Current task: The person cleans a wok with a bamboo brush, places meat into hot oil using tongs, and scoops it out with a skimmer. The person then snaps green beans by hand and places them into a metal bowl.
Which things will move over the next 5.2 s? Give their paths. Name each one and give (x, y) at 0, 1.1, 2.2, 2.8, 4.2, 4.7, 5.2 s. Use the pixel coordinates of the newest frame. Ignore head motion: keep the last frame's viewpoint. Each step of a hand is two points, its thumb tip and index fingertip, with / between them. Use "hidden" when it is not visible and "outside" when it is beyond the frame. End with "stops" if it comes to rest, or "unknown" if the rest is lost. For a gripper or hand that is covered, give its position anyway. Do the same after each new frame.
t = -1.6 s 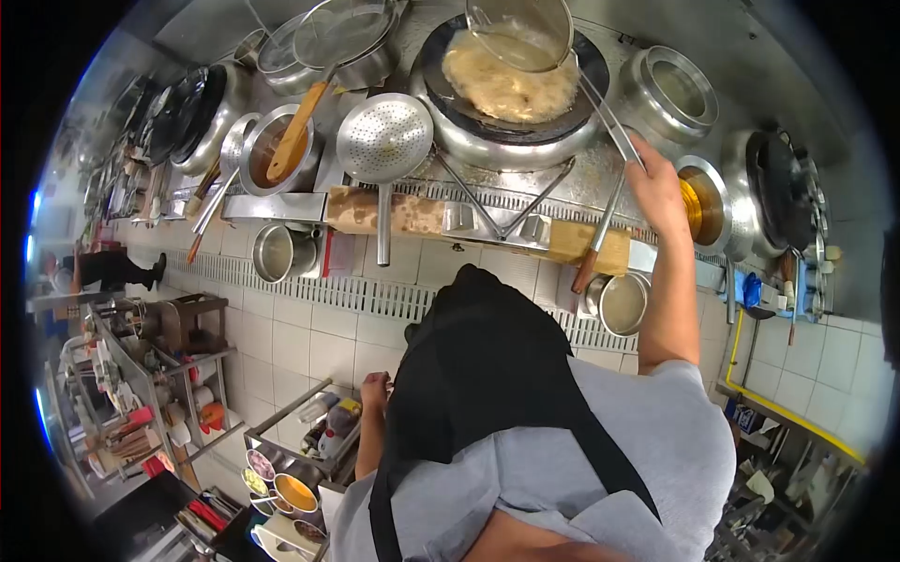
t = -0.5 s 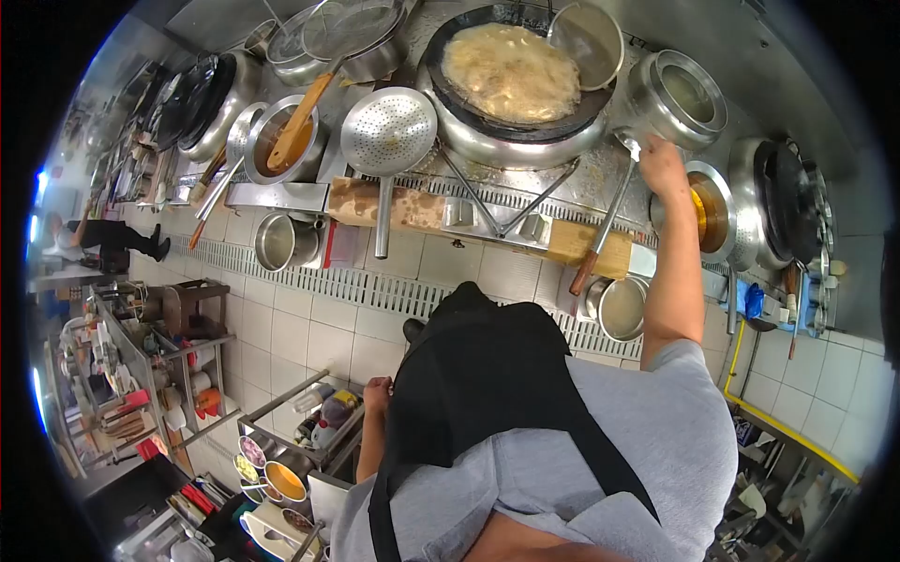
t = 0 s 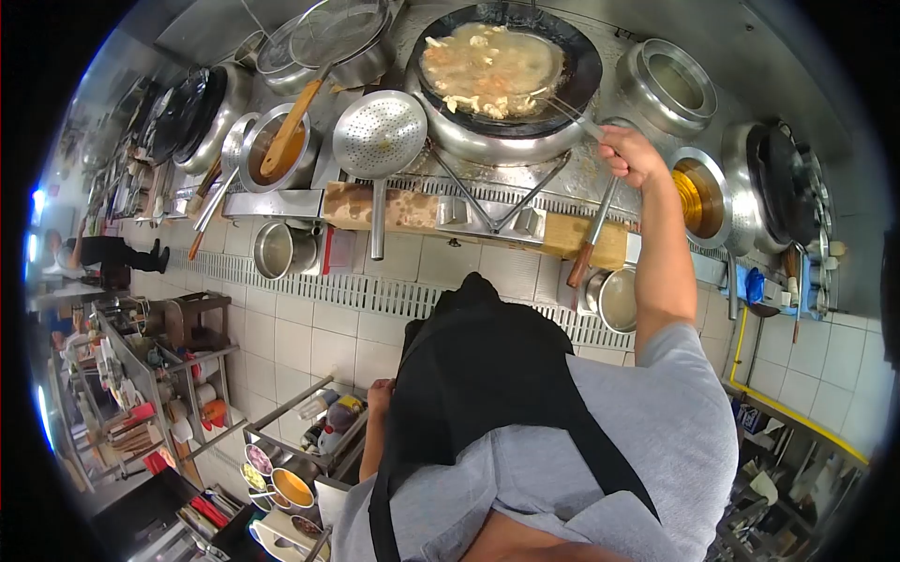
long-handled mesh skimmer: (517, 67) (504, 15) (505, 74) (551, 44) (336, 41) (338, 35) (339, 29)
left hand: (392, 380)/(391, 383) (390, 374)/(391, 378) (396, 370)/(394, 373) (395, 381)/(390, 385) (395, 410)/(397, 413) (378, 397)/(378, 400) (395, 392)/(390, 395)
right hand: (600, 140)/(592, 132) (597, 115)/(595, 95) (581, 136)/(579, 136) (627, 138)/(621, 125) (344, 78)/(340, 84) (509, 268)/(509, 267) (524, 244)/(522, 245)

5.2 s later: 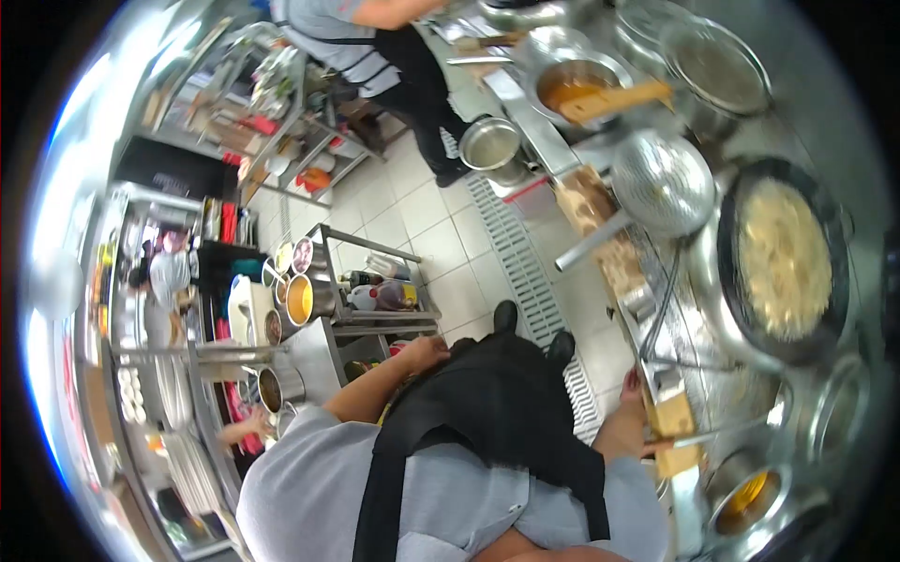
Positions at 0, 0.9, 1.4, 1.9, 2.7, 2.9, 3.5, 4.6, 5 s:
left hand: (449, 355)/(443, 350) (436, 356)/(431, 355) (433, 366)/(426, 362) (432, 360)/(425, 359) (436, 362)/(429, 358) (436, 365)/(429, 361) (438, 371)/(430, 368) (440, 376)/(433, 371) (432, 387)/(429, 384)
right hand: (643, 371)/(641, 368) (643, 371)/(641, 367) (643, 370)/(641, 365) (641, 373)/(639, 367) (641, 370)/(639, 367) (642, 370)/(640, 366) (642, 369)/(639, 365) (627, 370)/(622, 374) (575, 373)/(577, 374)

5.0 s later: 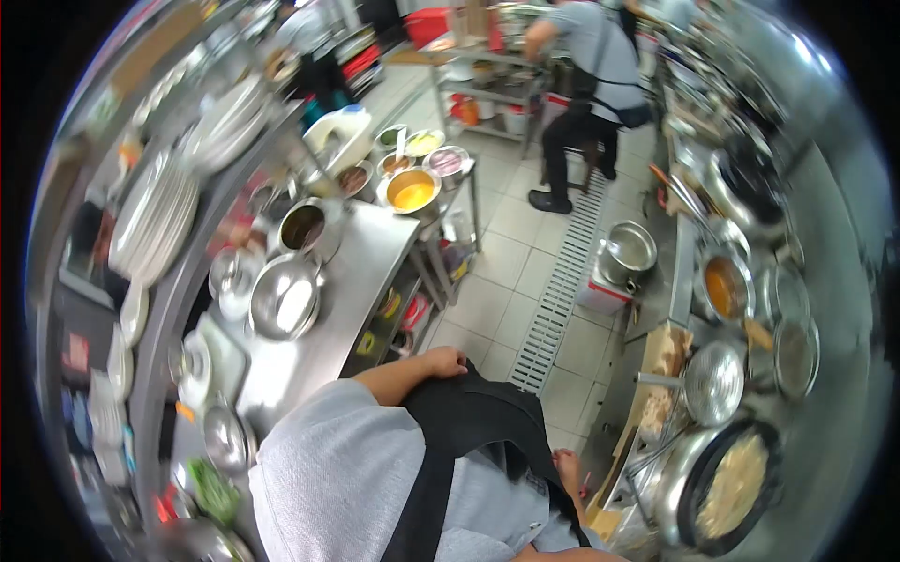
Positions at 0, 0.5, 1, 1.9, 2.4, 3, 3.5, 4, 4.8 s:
plastic bag of green beans: (214, 492) (214, 492) (214, 492) (206, 496) (228, 498) (240, 501) (227, 505) stops
left hand: (465, 371)/(461, 365) (362, 422)/(360, 429) (321, 522)/(322, 524) outside outside (214, 505)/(210, 497) (204, 503)/(206, 506) (211, 518)/(206, 513) (220, 525)/(219, 524)
right hand: (556, 448)/(556, 449) (512, 400)/(515, 404) (389, 413)/(394, 413) (220, 514)/(204, 507) (246, 518)/(242, 515) (254, 517)/(250, 513) (236, 514)/(232, 507) (220, 512)/(219, 509) (230, 505)/(231, 503)

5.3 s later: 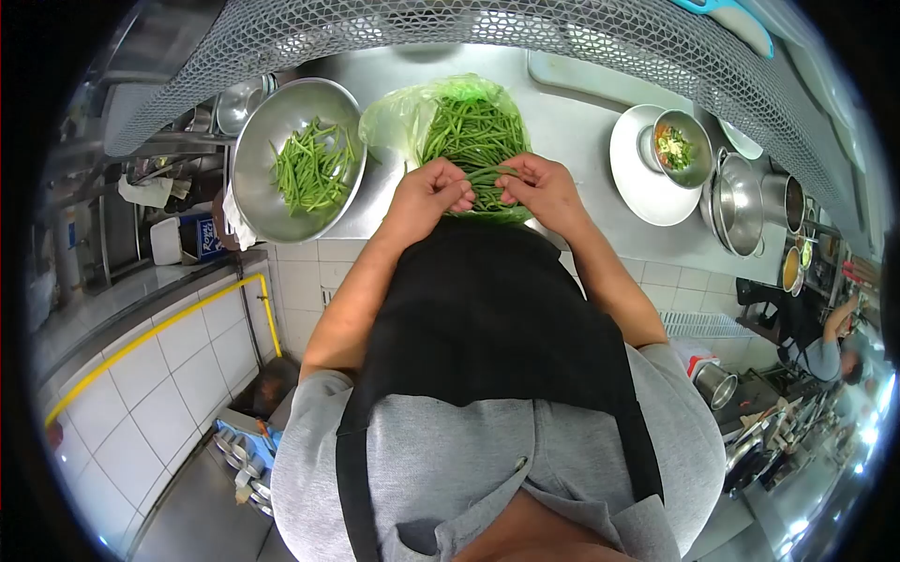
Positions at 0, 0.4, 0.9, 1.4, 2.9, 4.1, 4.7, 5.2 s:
small bunch of green beans: (485, 174) (476, 180) (480, 186) hidden (439, 152) (434, 155) (297, 170) hidden
left hand: (464, 185)/(464, 185) (459, 184)/(459, 181) (460, 185)/(459, 187) (473, 184)/(471, 184) (450, 152)/(450, 146) (435, 154)/(439, 149) (292, 165)/(278, 157) (407, 183)/(402, 171)
right hand: (505, 180)/(499, 171) (499, 180)/(495, 170) (507, 173)/(505, 173) (513, 179)/(513, 178) (475, 182)/(470, 183) (472, 169)/(472, 165) (491, 196)/(485, 184) (497, 200)/(489, 190)

